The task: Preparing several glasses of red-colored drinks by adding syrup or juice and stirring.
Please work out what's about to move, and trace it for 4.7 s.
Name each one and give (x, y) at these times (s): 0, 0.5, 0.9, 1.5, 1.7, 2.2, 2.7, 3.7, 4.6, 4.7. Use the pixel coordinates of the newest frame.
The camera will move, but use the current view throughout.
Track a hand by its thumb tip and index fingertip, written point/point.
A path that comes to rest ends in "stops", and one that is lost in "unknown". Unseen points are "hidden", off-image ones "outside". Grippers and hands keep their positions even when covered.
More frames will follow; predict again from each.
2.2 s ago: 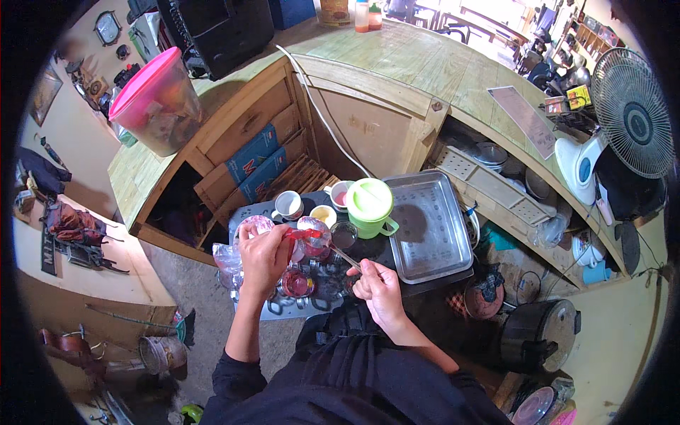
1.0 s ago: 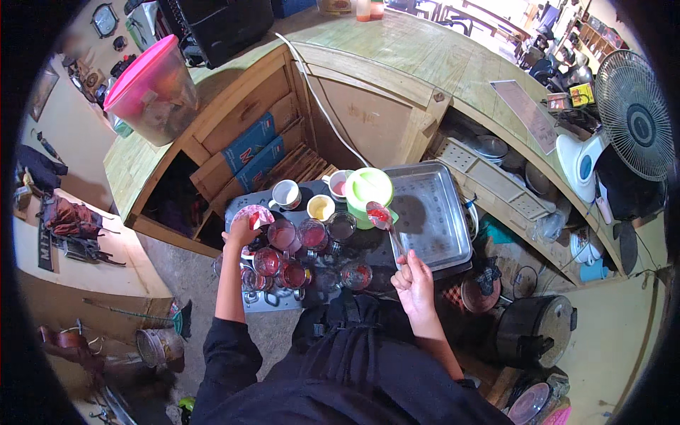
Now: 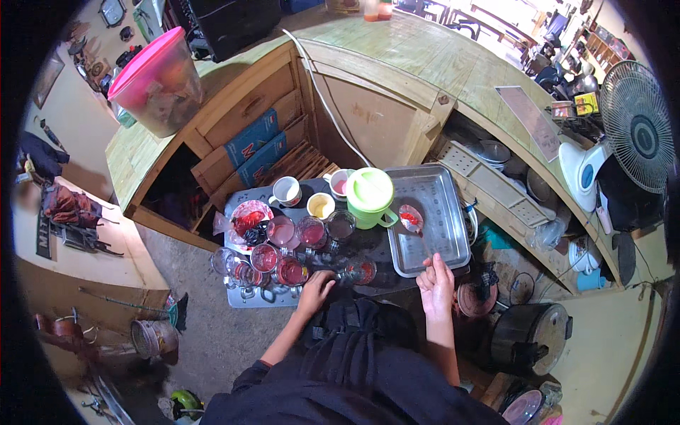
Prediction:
metal spoon: (420, 236) (427, 239) (420, 244) (351, 289) (342, 293) hidden hidden hidden hidden hidden
dimpled glass mug: (359, 273) (367, 263) (366, 248) (461, 315) (406, 278) (355, 270) (356, 276) (382, 275) (342, 284) (354, 286)
left hand: (340, 283)/(334, 277) (340, 266)/(338, 261) (333, 228)/(340, 226) (351, 232)/(361, 234) (354, 231)/(365, 233) (352, 238)/(364, 240) (338, 235)/(349, 244) (349, 244)/(357, 254) (333, 239)/(346, 243) (341, 243)/(351, 245)
right hand: (443, 255)/(430, 263) (451, 257)/(439, 267) (460, 248)/(448, 264) (400, 308)/(394, 287) (396, 323)/(387, 302) (371, 331)/(381, 320) (358, 310)/(369, 296) (354, 317)/(366, 308) (343, 329)/(354, 326) (349, 318)/(362, 320)

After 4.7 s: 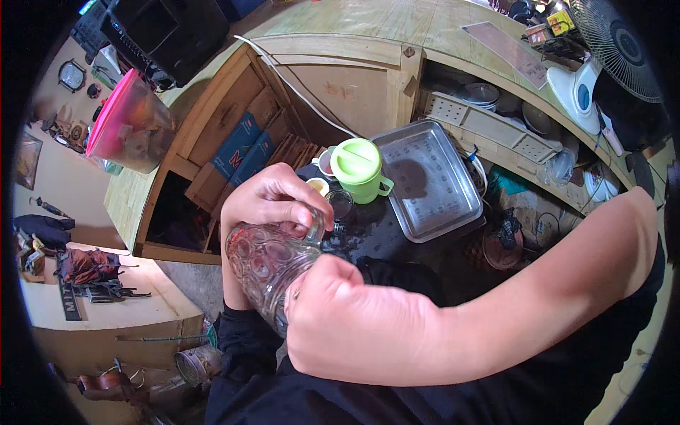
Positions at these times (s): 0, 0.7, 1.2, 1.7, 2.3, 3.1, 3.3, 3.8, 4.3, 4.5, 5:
metal spoon: hidden (286, 282) (294, 276) (279, 283) hidden hidden hidden (305, 257) (283, 258) (275, 240) (276, 245)
dimpled glass mug: (272, 271) (283, 264) (288, 262) (285, 269) (277, 271) (271, 275) (289, 260) (290, 254) (278, 258) (275, 236) (256, 248)
left hand: (308, 225)/(327, 225) (348, 224)/(351, 248) (344, 235)/(347, 257) (342, 235)/(343, 263) (324, 226)/(341, 241) (294, 205)/(322, 224) (314, 195)/(329, 215) (323, 190)/(334, 211) (312, 195)/(325, 208) (330, 188)/(332, 208) (334, 202)/(340, 233)
right hand: (331, 305)/(345, 306) (357, 290)/(370, 280) (363, 278)/(377, 282) (343, 312)/(353, 304) (330, 311)/(341, 304) (334, 306)/(338, 292) (358, 287)/(368, 287) (363, 279)/(366, 268) (357, 302)/(354, 281) (338, 278)/(326, 254) (318, 287)/(310, 261)

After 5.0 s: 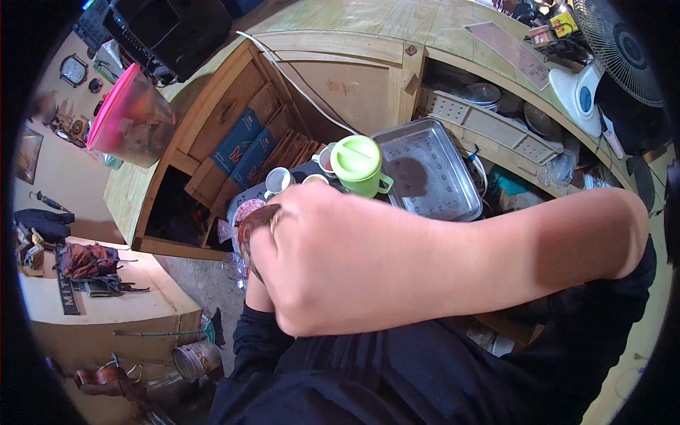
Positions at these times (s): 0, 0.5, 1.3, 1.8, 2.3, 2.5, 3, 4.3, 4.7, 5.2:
metal spoon: (279, 232) (279, 237) hidden hidden (316, 221) (320, 224) (320, 226) hidden (309, 270) (342, 255)
dimpled glass mug: (258, 236) (292, 238) (292, 246) (299, 241) (307, 234) (310, 237) (310, 237) (306, 256) (310, 262) (309, 263)
left hand: (337, 194)/(342, 225) (332, 195)/(348, 221) (357, 222)/(356, 249) (359, 222)/(368, 241) (358, 220)/(369, 232) (360, 217)/(370, 225) (354, 215)/(360, 224) (368, 232)/(359, 252) (364, 225)/(366, 250) (351, 214)/(363, 232)
right hand: (318, 275)/(311, 248) (336, 275)/(335, 253) (348, 284)/(348, 263) (361, 278)/(349, 251) (357, 260)/(359, 246) (362, 268)/(359, 247) (386, 263)/(368, 236) (358, 278)/(354, 261) (351, 287)/(358, 279) (338, 290)/(348, 281)

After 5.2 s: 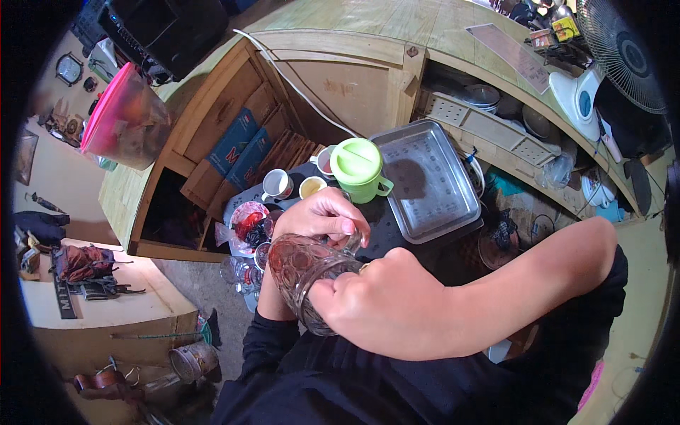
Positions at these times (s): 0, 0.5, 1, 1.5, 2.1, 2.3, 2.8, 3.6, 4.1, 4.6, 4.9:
metal spoon: (346, 273) (378, 256) (346, 266) (334, 269) (392, 244) (392, 248) (379, 243) (376, 247) (384, 246) (359, 213) (337, 204)
plastic bag of red syrup: (248, 225) (248, 225) (248, 225) (248, 225) (248, 225) (248, 225) (248, 225) (249, 226) (251, 224) (247, 224) (279, 235)
dimpled glass mug: (311, 278) (325, 272) (327, 266) (322, 263) (367, 254) (372, 247) (366, 243) (353, 244) stops
left hand: (353, 227)/(364, 243) (275, 236)/(302, 225) (231, 278)/(279, 262) (232, 285)/(276, 266) (361, 247)/(355, 260) (369, 252)/(366, 260) (350, 255)/(356, 259) (250, 224)/(245, 218) (251, 225)/(248, 221) (229, 217)/(238, 209) (254, 219)/(276, 215)
right hand: (344, 307)/(354, 298) (423, 241)/(433, 259) (382, 276)/(410, 279) (361, 279)/(383, 282) (409, 237)/(418, 246) (404, 240)/(413, 248) (393, 238)/(401, 245) (393, 242)/(401, 245) (406, 243)/(412, 251) (394, 221)/(391, 235) (378, 214)/(369, 225)

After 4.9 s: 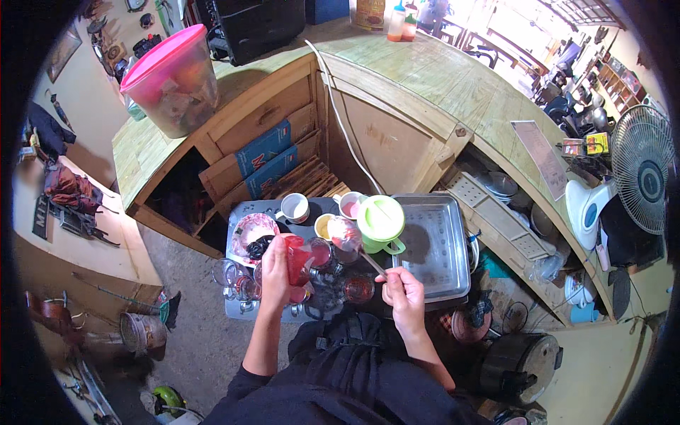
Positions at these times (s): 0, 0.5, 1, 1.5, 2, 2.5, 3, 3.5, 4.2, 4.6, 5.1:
metal spoon: (361, 253) (350, 262) (348, 266) (348, 266) (353, 261) (381, 256) (392, 267) (372, 296) (354, 290) (365, 293) (364, 288)
plastic bag of red syrup: (296, 261) (308, 265) (315, 267) (316, 269) (314, 266) (252, 231) stops
dimpled glass mug: (357, 289) (357, 289) (357, 289) (357, 289) (357, 289) (357, 289) (357, 289) (356, 290) (355, 289) (359, 290) (341, 291)
left hand: (278, 239)/(298, 242) (301, 250)/(304, 250) (309, 254)/(309, 250) (313, 255)/(312, 253) (308, 253)/(307, 251) (251, 236)/(258, 226) (332, 288)/(331, 277) (346, 303)/(342, 300) (346, 303)/(343, 301) (347, 298)/(343, 298) (328, 264)/(321, 278)
right hand: (395, 274)/(383, 280) (383, 280)/(372, 287) (382, 282)/(371, 290) (382, 281)/(371, 290) (388, 278)/(376, 289) (409, 275)/(398, 285) (419, 284)/(411, 294) (387, 297)/(390, 306) (361, 289)/(362, 298) (375, 294)/(379, 303) (389, 288)/(392, 288)

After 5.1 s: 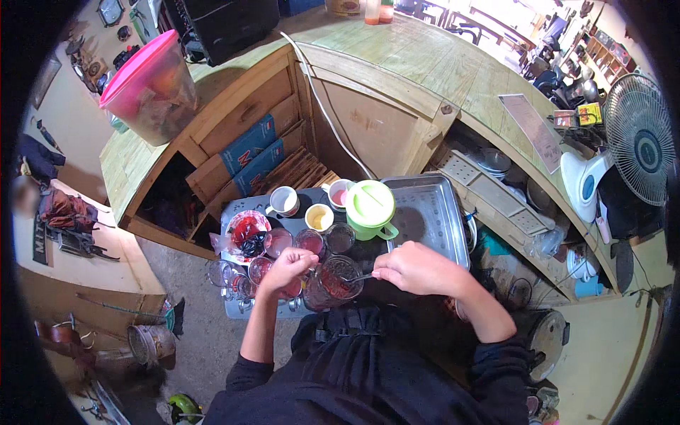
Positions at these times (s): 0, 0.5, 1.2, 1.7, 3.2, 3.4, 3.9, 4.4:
metal spoon: (356, 278) (321, 305) (328, 309) (334, 306) (354, 281) (349, 270) (337, 278) (334, 295)
dimpled glass mug: (333, 283) (320, 303) (320, 311) (319, 307) (342, 288) (345, 280) (334, 282) (332, 286)
left hand: (318, 256)/(314, 271) (322, 264)/(309, 277) (332, 271)/(310, 284) (332, 264)/(312, 277) (313, 256)/(312, 270) (307, 262)/(309, 279) (291, 265)/(300, 280) (290, 265)/(300, 278)
right hand: (381, 276)/(385, 276) (365, 314)/(357, 303) (366, 329)/(370, 320) (379, 328)/(379, 317) (370, 288)/(386, 297) (357, 286)/(372, 294) (366, 298)/(372, 299) (370, 302)/(375, 298)

